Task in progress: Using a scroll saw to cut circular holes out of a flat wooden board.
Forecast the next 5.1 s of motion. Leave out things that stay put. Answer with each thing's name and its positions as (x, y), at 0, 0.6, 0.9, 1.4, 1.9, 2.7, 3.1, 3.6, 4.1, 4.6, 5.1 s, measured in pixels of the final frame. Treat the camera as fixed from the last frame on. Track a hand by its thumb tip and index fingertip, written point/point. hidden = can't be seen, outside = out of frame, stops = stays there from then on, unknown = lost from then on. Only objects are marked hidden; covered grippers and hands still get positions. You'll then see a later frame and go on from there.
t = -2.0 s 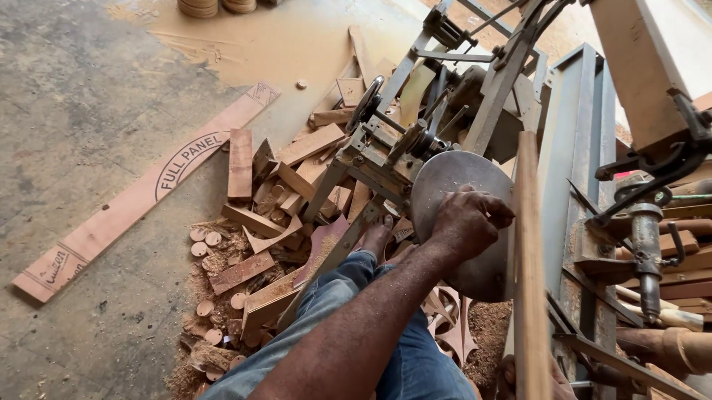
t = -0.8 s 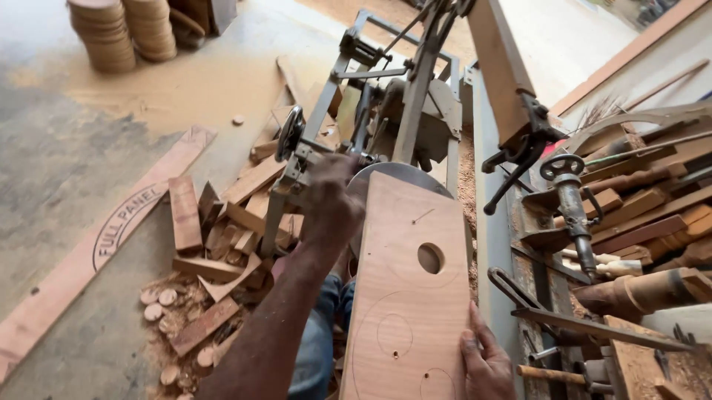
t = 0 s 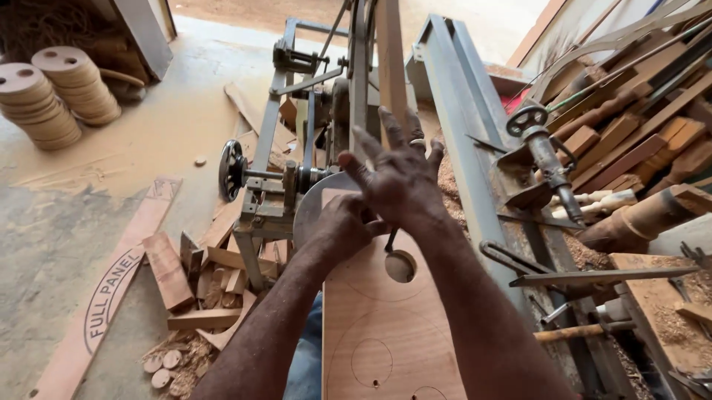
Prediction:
flat plywood board with round holes: (384, 317) (389, 318) (400, 320) (445, 274) (401, 311) (423, 288) (431, 262) (425, 245) (425, 231) (432, 225) (421, 215)
wooden saw arm with black blade clamp: (392, 67) (406, 90) (427, 72) (399, 79) stops
left hand: (394, 229)/(381, 216) (401, 224)/(392, 223) (373, 210)/(387, 188) (357, 193)/(351, 171) (381, 193)/(346, 175) (359, 194)/(346, 173) (352, 196)/(351, 175) (345, 194)/(342, 175) (338, 193)/(332, 175) (338, 198)/(331, 176) (333, 201)/(323, 176)
right hand: (343, 161)/(360, 131) (397, 252)/(417, 224) (449, 198)/(449, 189) (448, 161)/(456, 170) (438, 246)/(453, 246) (433, 215)/(438, 214) (430, 195)/(434, 218) (422, 183)/(431, 197) (418, 191)/(421, 187) (415, 222)/(427, 206) (410, 214)/(418, 201)

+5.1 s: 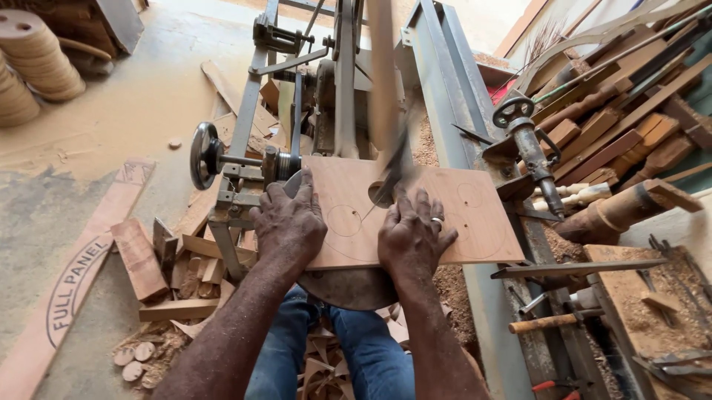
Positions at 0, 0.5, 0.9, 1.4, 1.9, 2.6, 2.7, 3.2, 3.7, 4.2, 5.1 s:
flat plywood board with round holes: (406, 213) (392, 199) (385, 191) (370, 181) (373, 177) (351, 170) (346, 170) (338, 161) (327, 162) (303, 164) (276, 166)
left hand: (314, 195)/(304, 169) (308, 208)/(295, 174) (310, 213)/(290, 177) (310, 213)/(280, 182) (332, 194)/(345, 176) (332, 204)/(341, 185) (327, 206)/(336, 185) (331, 226)/(331, 180) (328, 279)/(325, 195) (344, 283)/(315, 203) (364, 260)/(308, 201)
right hand: (395, 209)/(403, 195) (384, 193)/(396, 174) (380, 185)/(382, 162) (386, 178)/(389, 160) (372, 238)/(406, 218) (376, 229)/(397, 206) (376, 226)/(396, 204) (382, 229)/(401, 202) (387, 213)/(401, 193) (389, 204)/(401, 186) (387, 192)/(392, 187)

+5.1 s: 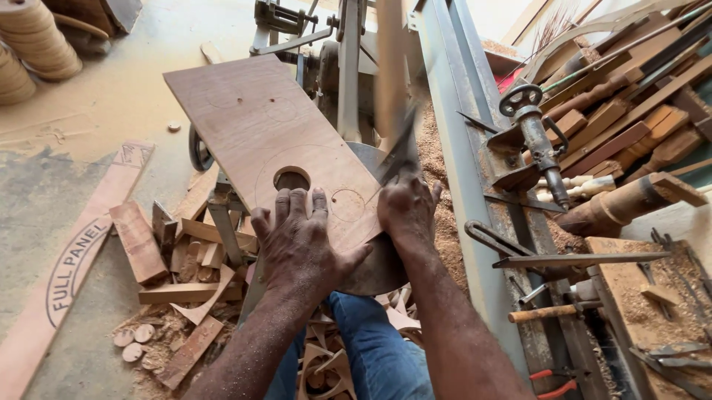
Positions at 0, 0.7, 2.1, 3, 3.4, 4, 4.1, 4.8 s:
flat plywood board with round holes: (280, 150) (250, 159) (208, 179) (214, 214) (214, 215) (220, 243) (223, 251) (262, 287)
left hand: (371, 251)/(314, 188) (376, 243)/(308, 198) (371, 245)/(304, 194) (336, 153)/(315, 145) (346, 170)/(320, 165) (342, 165)/(316, 163) (341, 166)/(315, 165) (328, 167)/(303, 174)
right hand: (395, 180)/(400, 175) (384, 170)/(389, 166) (376, 140)/(375, 138) (367, 137)/(368, 124) (383, 212)/(397, 193) (387, 200)/(401, 185) (389, 199)/(401, 182) (386, 188)/(395, 180)

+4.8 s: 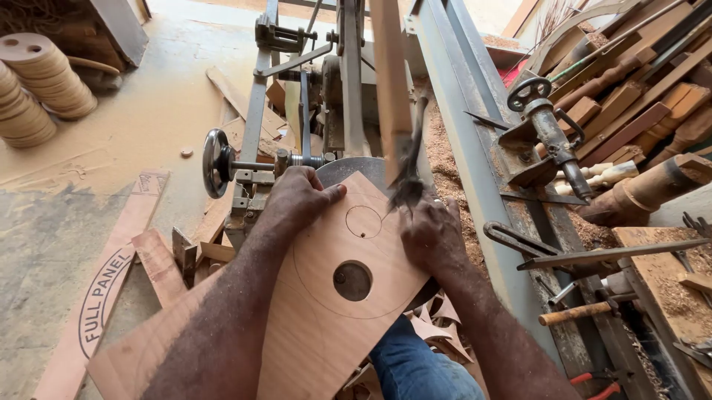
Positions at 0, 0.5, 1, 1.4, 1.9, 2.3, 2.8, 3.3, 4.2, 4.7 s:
flat plywood board with round holes: (291, 317) (338, 318) (361, 317) (373, 313) (395, 309) (406, 301) (403, 298) (418, 300) (429, 286) (431, 274)
left hand: (346, 191)/(321, 200) (335, 197)/(312, 186) (331, 207)/(322, 192) (324, 211)/(314, 199) (322, 217)/(303, 210) (320, 225)/(292, 214) (367, 182)/(327, 154) (366, 184)/(327, 158) (346, 184)/(307, 170) (338, 185)/(299, 173)
right hand: (405, 205)/(412, 196) (403, 197)/(396, 187) (390, 188)/(382, 169) (382, 177)/(375, 158) (376, 164)/(367, 148) (362, 155)/(357, 140) (383, 156)/(387, 132) (449, 225)/(451, 247) (434, 202)/(443, 221) (429, 191)/(436, 219)

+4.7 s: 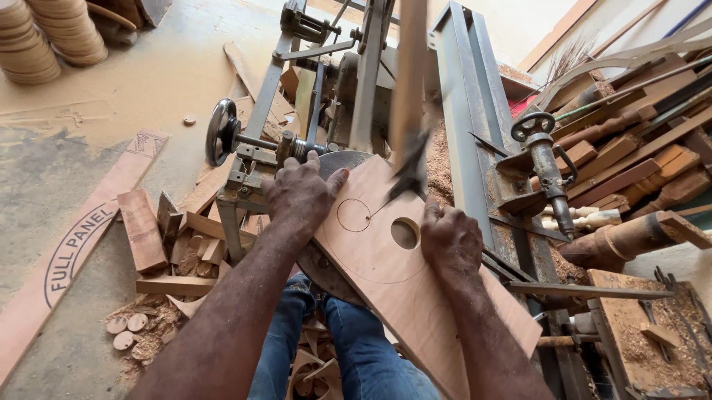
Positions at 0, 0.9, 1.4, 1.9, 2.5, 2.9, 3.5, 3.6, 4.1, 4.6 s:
flat plywood board with round holes: (418, 276) (422, 256) (422, 239) (424, 229) (438, 232) (431, 239) (406, 231) (411, 235) (424, 247) (463, 250)
small round plywood disc: hidden (355, 214) (356, 213) (358, 213) (368, 211) (365, 219) (344, 274) (340, 287) (322, 335) hidden
left hand: (346, 173)/(310, 155) (337, 174)/(304, 158) (331, 177)/(300, 161) (330, 179)/(300, 160) (359, 190)/(300, 153) (377, 215)/(312, 149) (302, 182)/(288, 139) (316, 193)/(319, 156) (308, 324)/(308, 319) (398, 194)/(390, 176)
right hand: (432, 196)/(433, 225) (425, 182)/(430, 198) (411, 176)/(424, 183) (413, 168)/(416, 172) (523, 262)/(550, 269) (526, 273)/(533, 281) (498, 286)/(491, 286) (489, 294)/(479, 293) (541, 300)/(517, 287) (378, 362)/(373, 377)

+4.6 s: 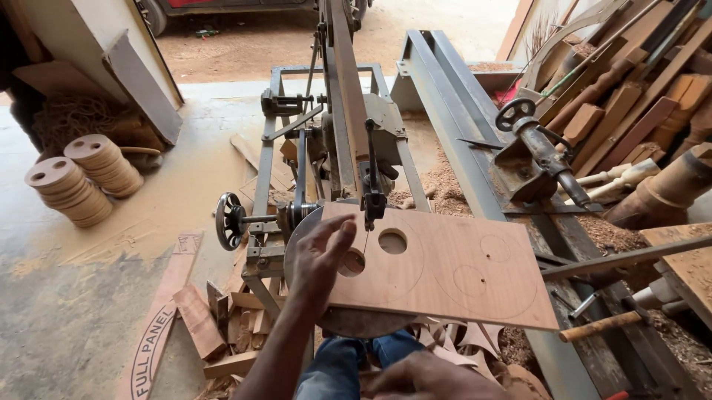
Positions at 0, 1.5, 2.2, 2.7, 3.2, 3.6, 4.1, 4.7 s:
flat plywood board with round holes: (428, 264) (428, 264) (474, 214) (382, 292) (456, 264) (438, 271) (378, 320) (356, 321)
wooden saw arm with black blade clamp: (350, 91) (368, 50) (360, 78) stops
thin scroll saw blade: (365, 243) hidden hidden hidden hidden (352, 270) (353, 264) (354, 256)
left hand: (354, 233)/(349, 218) (380, 238)/(378, 240) (291, 236)/(285, 223) (359, 258)/(371, 252) (356, 273)/(357, 265) (348, 274)/(351, 270) (310, 268)/(312, 261) (341, 262)/(321, 225)
right hand: (388, 389)/outside (535, 204)/(509, 190) (527, 243)/(515, 244) (423, 284)/(414, 256) (408, 324)/(394, 305) (416, 320)/(401, 298) (392, 285)/(385, 259) (410, 263)/(419, 258)

